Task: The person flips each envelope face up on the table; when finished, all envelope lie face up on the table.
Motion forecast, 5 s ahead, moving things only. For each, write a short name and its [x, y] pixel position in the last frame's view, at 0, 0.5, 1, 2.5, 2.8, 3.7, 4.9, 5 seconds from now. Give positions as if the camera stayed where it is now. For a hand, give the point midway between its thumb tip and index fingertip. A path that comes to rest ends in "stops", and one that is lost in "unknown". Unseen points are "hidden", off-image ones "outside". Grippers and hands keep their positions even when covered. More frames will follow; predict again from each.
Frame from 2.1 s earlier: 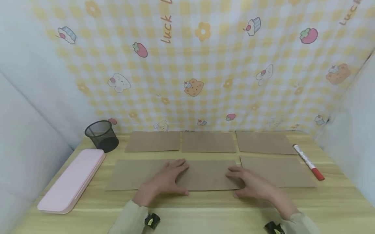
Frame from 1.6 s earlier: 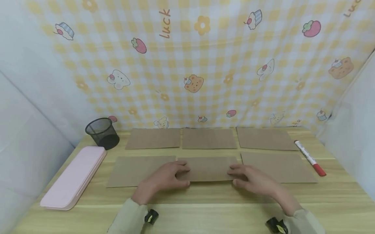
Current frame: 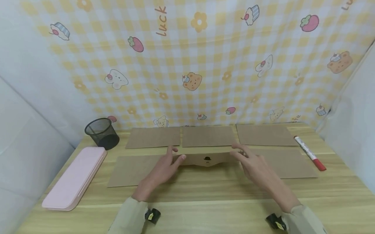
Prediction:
brown paper envelope: [207, 159] [209, 159] [209, 155] [209, 158] [210, 158] [210, 160] [209, 166] [208, 167]
right hand: [234, 157] [232, 159] [234, 156] [236, 156] [236, 156] [233, 156] [230, 164] [229, 166]

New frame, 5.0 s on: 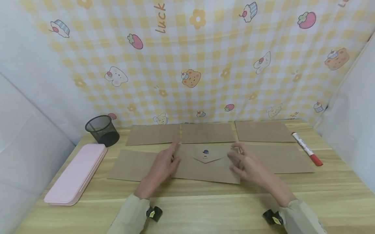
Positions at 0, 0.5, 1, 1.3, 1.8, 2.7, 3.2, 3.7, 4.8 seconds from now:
brown paper envelope: [207, 163] [206, 167] [206, 168] [206, 168] [206, 168] [208, 168] [208, 169] [205, 169] [211, 169]
left hand: [178, 150] [179, 160] [180, 163] [180, 165] [179, 164] [163, 160] [159, 165] [142, 173] [130, 173]
right hand: [228, 162] [225, 170] [227, 172] [226, 173] [226, 174] [223, 169] [221, 170] [207, 174] [159, 172]

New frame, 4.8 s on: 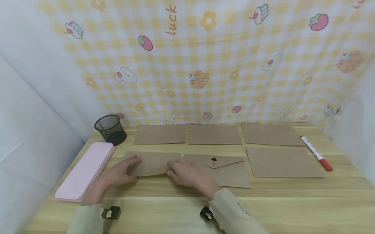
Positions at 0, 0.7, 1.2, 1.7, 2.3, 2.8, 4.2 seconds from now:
brown paper envelope: [152, 164] [146, 158] [145, 157] [146, 157] [146, 157] [145, 157] [146, 162]
left hand: [137, 172] [121, 160] [117, 157] [116, 158] [115, 153] [114, 147] [116, 153]
right hand: [166, 172] [174, 153] [167, 155] [166, 157] [168, 156] [169, 153] [166, 162]

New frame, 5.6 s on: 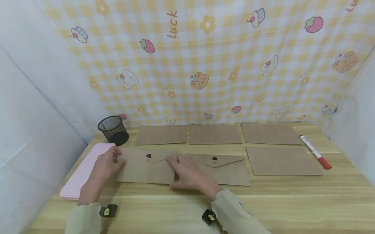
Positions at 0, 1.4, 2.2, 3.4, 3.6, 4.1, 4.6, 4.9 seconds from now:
left hand: [119, 159] [127, 167] [127, 165] [132, 159] [143, 156] [155, 161] [153, 161] [152, 150]
right hand: [165, 173] [168, 181] [172, 169] [196, 154] [191, 153] [192, 155] [200, 166] [200, 163]

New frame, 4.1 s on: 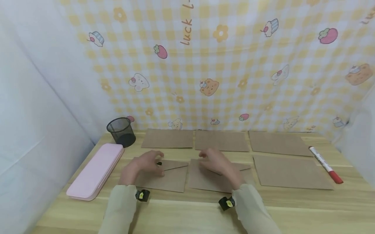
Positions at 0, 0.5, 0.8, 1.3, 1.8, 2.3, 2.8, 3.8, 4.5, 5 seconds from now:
brown paper envelope: [168, 138] [168, 138] [168, 138] [168, 138] [168, 137] [168, 136] [168, 134] [169, 125] [169, 136] [168, 140]
left hand: [161, 164] [159, 164] [158, 154] [148, 141] [149, 142] [146, 136] [146, 134] [145, 121] [149, 134] [155, 141]
right hand: [198, 160] [206, 172] [206, 169] [194, 149] [184, 146] [186, 133] [187, 133] [186, 119] [184, 131] [183, 143]

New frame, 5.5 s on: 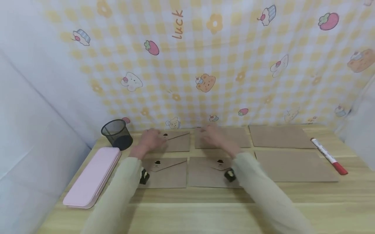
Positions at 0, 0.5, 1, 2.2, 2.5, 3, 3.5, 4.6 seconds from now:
left hand: [162, 139] [195, 140] [203, 143] [196, 133] [194, 132] [194, 132] [194, 131] [195, 122]
right hand: [199, 136] [243, 145] [238, 145] [243, 135] [245, 131] [242, 129] [239, 129] [244, 123]

